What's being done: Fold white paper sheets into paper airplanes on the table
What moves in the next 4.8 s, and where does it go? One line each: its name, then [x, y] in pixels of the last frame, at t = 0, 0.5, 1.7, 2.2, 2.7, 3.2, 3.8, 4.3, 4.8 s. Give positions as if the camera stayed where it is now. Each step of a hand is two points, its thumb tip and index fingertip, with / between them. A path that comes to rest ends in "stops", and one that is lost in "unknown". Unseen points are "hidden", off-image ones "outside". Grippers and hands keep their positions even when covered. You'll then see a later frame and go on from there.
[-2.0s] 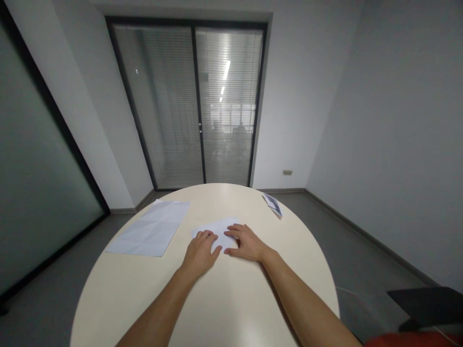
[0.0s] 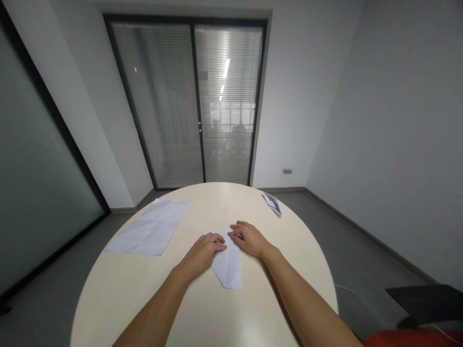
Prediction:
folded white paper sheet: [227, 257] [225, 248] [221, 237] stops
left hand: [219, 249]/[229, 251] [220, 248]/[225, 241] [220, 248]/[223, 238] [219, 242]/[222, 241] [215, 239]/[219, 237] [212, 241]/[218, 235] [210, 240]/[216, 234] [213, 243]/[222, 240] [220, 245]/[225, 238]
right hand: [232, 236]/[227, 235] [236, 235]/[232, 233] [227, 251]/[225, 237] [228, 249]/[226, 238] [229, 240]/[228, 239] [234, 235]/[228, 234] [238, 235]/[227, 229] [237, 235]/[227, 234] [224, 238]/[216, 231]

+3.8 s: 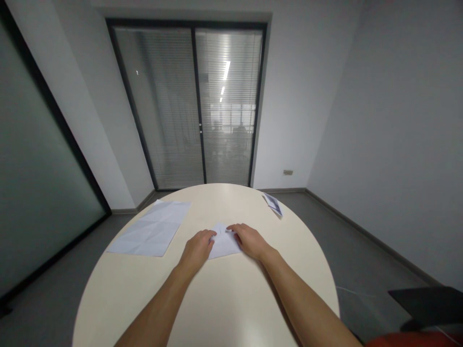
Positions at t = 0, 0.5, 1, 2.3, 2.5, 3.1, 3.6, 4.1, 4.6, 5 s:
left hand: [211, 241]/[216, 236] [213, 244]/[222, 241] [220, 246]/[226, 239] [225, 244]/[222, 236] [222, 246]/[223, 239] [221, 245]/[224, 238] [220, 244]/[221, 241] [220, 248]/[222, 243] [219, 244]/[221, 242] [225, 253]/[222, 241]
right hand: [238, 236]/[227, 230] [238, 236]/[228, 235] [225, 240]/[217, 232] [227, 246]/[220, 232] [227, 245]/[220, 233] [226, 247]/[220, 234] [231, 240]/[225, 231] [233, 239]/[229, 226] [238, 235]/[229, 231] [234, 238]/[230, 238]

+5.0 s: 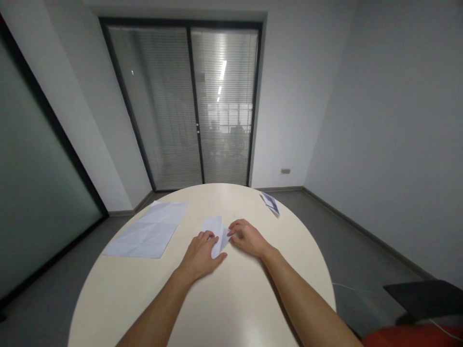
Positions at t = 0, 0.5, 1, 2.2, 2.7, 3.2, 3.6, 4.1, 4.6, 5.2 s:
folded white paper sheet: [218, 238] [221, 235] [223, 231] [221, 231] [222, 238] [222, 244] [225, 249] [226, 249] [222, 246] [223, 247]
left hand: [224, 253]/[221, 240] [217, 249]/[224, 242] [212, 241]/[214, 241] [203, 229]/[198, 222] [204, 240]/[204, 232] [211, 247]/[221, 240] [215, 251]/[225, 244] [220, 251]/[226, 243] [213, 244]/[219, 237] [215, 245]/[221, 238]
right hand: [233, 238]/[229, 238] [232, 243]/[225, 233] [230, 236]/[231, 237] [239, 222]/[241, 211] [241, 230]/[236, 223] [223, 243]/[217, 232] [228, 239]/[224, 234] [227, 239]/[219, 232] [226, 244]/[220, 234] [225, 248]/[220, 233]

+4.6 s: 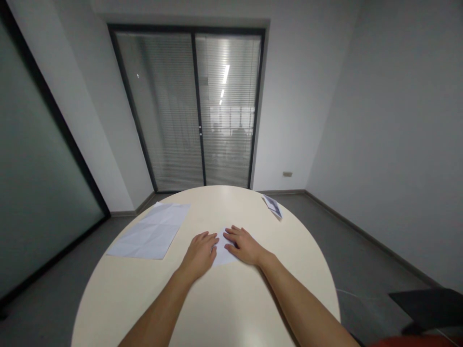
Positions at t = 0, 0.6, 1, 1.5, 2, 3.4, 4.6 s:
left hand: [214, 247]/[220, 240] [216, 248]/[222, 241] [215, 247]/[221, 239] [211, 245]/[216, 240] [207, 245]/[209, 239] [203, 247]/[202, 245] [206, 244]/[208, 246]
right hand: [226, 247]/[221, 237] [226, 250]/[221, 235] [227, 248]/[222, 235] [242, 240]/[243, 235] [244, 242]/[248, 237] [246, 243]/[245, 236] [244, 240]/[243, 241]

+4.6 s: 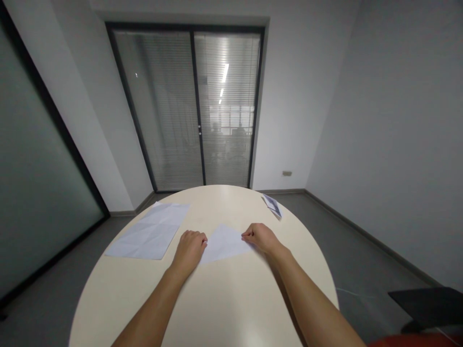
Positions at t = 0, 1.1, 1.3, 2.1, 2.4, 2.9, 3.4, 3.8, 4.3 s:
folded white paper sheet: [224, 244] [222, 239] [222, 237] [224, 235] [224, 235] [225, 235] [224, 233] stops
left hand: [205, 243]/[207, 246] [203, 248]/[210, 248] [218, 251]/[213, 249] [215, 248]/[213, 247] [215, 247]/[211, 246] [213, 249]/[211, 244] [206, 240]/[209, 237] [205, 240]/[207, 237] [204, 241]/[204, 230]
right hand: [244, 239]/[243, 240] [237, 241]/[240, 240] [236, 239]/[239, 238] [236, 237]/[241, 241] [232, 248]/[235, 236] [235, 245]/[236, 231] [243, 232]/[241, 225] stops

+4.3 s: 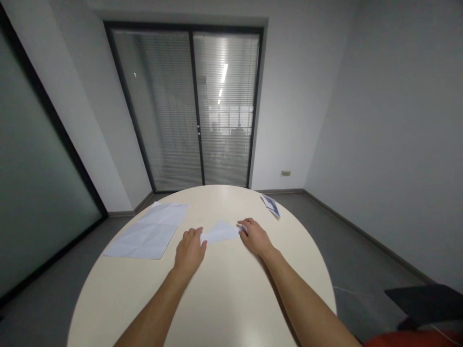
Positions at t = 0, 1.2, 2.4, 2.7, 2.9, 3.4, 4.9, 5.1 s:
left hand: [203, 241]/[203, 231] [215, 242]/[213, 236] [217, 248]/[218, 248] [215, 245]/[219, 244] [216, 248]/[219, 245] [216, 246]/[222, 244] [203, 239]/[203, 235] [203, 240]/[204, 236]
right hand: [242, 231]/[238, 223] [230, 242]/[225, 243] [227, 248]/[222, 240] [227, 244]/[224, 243] [226, 245]/[226, 244] [229, 243]/[223, 241] [238, 234]/[236, 223] [239, 234]/[236, 224]

